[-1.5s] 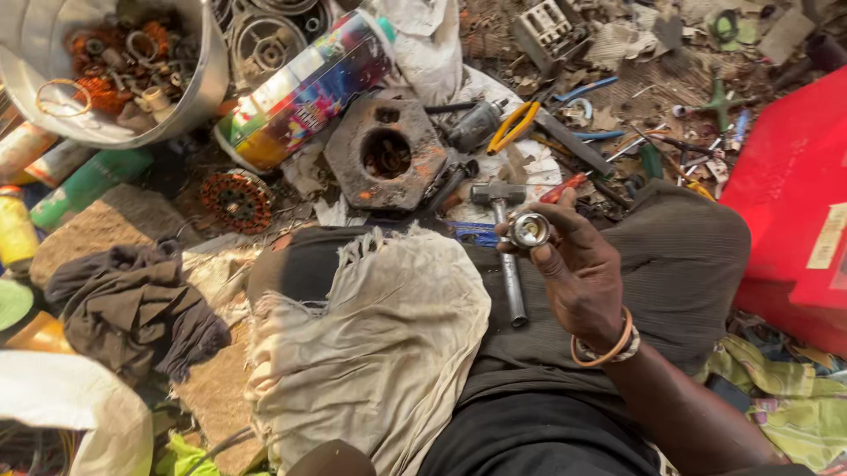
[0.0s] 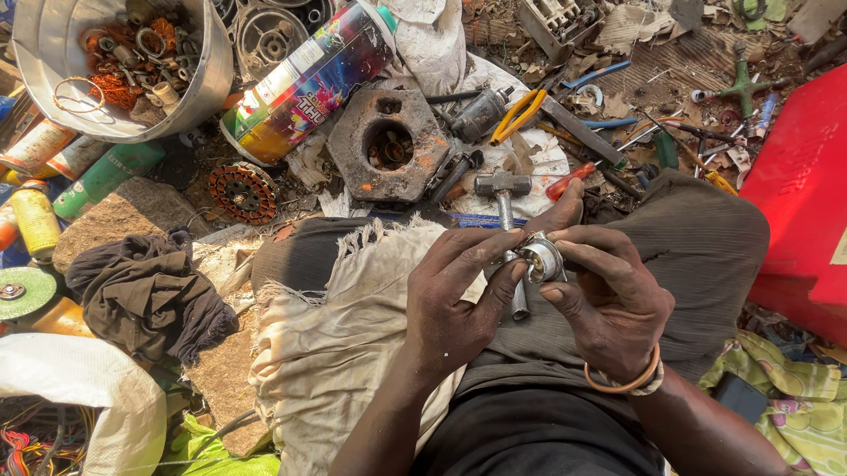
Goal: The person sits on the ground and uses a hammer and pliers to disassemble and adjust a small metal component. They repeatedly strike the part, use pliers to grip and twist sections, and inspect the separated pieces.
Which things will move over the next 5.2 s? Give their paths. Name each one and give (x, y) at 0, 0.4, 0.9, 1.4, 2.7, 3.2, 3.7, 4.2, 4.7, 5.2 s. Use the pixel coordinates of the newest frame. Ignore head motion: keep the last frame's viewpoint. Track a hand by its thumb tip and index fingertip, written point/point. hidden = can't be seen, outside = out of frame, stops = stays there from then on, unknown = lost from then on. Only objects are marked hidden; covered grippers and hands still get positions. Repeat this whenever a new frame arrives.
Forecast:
small chrome metal valve fitting: (540, 258) (537, 257) (528, 254) (524, 256) (518, 248) (514, 254) (500, 261) (505, 260) hidden hidden
left hand: (521, 271)/(518, 234) (518, 269)/(515, 240) (508, 262)/(506, 234) (502, 270)/(501, 246) (493, 259)/(482, 252) (481, 247)/(471, 242) (465, 238)/(465, 243) (474, 247)/(472, 242) (352, 317)/(355, 290) (524, 463)/(531, 442)
right hand: (548, 293)/(561, 247) (561, 278)/(555, 235) (565, 263)/(532, 235) (550, 274)/(537, 236) (546, 255)/(526, 231) (555, 249)/(525, 238) (537, 250)/(501, 253) (535, 251)/(503, 248) (233, 133)/(234, 30) (509, 238)/(506, 220)

